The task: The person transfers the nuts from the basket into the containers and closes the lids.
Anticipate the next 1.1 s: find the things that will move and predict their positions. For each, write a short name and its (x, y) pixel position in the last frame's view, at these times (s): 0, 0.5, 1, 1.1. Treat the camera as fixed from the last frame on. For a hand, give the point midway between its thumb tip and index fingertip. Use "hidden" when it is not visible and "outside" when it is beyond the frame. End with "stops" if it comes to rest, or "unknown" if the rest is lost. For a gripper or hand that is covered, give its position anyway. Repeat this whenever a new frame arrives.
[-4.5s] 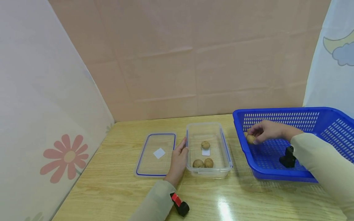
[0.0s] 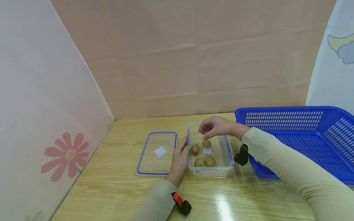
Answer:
right hand: (204, 136) (206, 129) (215, 117) (217, 115)

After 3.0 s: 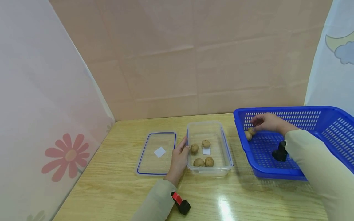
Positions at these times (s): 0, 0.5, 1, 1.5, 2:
right hand: (256, 128) (256, 131) (257, 136) (258, 139) (253, 130)

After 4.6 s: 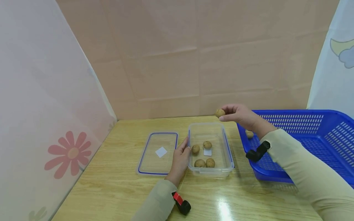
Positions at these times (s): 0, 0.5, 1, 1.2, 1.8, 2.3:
brown walnut: (220, 113) (209, 124) (206, 137) (206, 141) (206, 156) (206, 156)
right hand: (222, 117) (212, 129) (209, 142) (210, 144) (209, 139) (210, 127)

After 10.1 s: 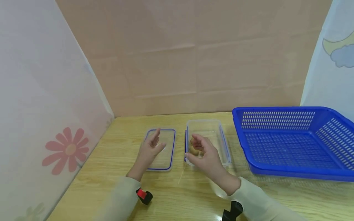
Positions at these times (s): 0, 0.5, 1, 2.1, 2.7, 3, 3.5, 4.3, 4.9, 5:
clear plastic lid with blue seal: (159, 149) (159, 149) (159, 149) (155, 148) (153, 145) (160, 141) (186, 138) (200, 120) (200, 118) (199, 117)
left hand: (164, 136) (140, 154) (142, 159) (139, 158) (133, 153) (139, 150) (164, 149) (179, 134) stops
right hand: (192, 146) (164, 163) (166, 160) (169, 160) (169, 157) (183, 147) (212, 143) (227, 136) (226, 133) (226, 132)

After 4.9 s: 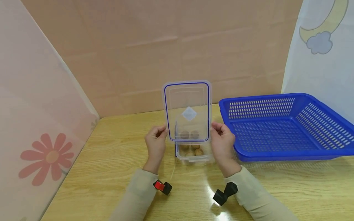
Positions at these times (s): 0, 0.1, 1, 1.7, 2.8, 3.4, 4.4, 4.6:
clear plastic lid with blue seal: (188, 113) (187, 112) (190, 116) (188, 133) (191, 136) stops
right hand: (215, 126) (215, 125) (217, 125) (213, 125) (209, 127) stops

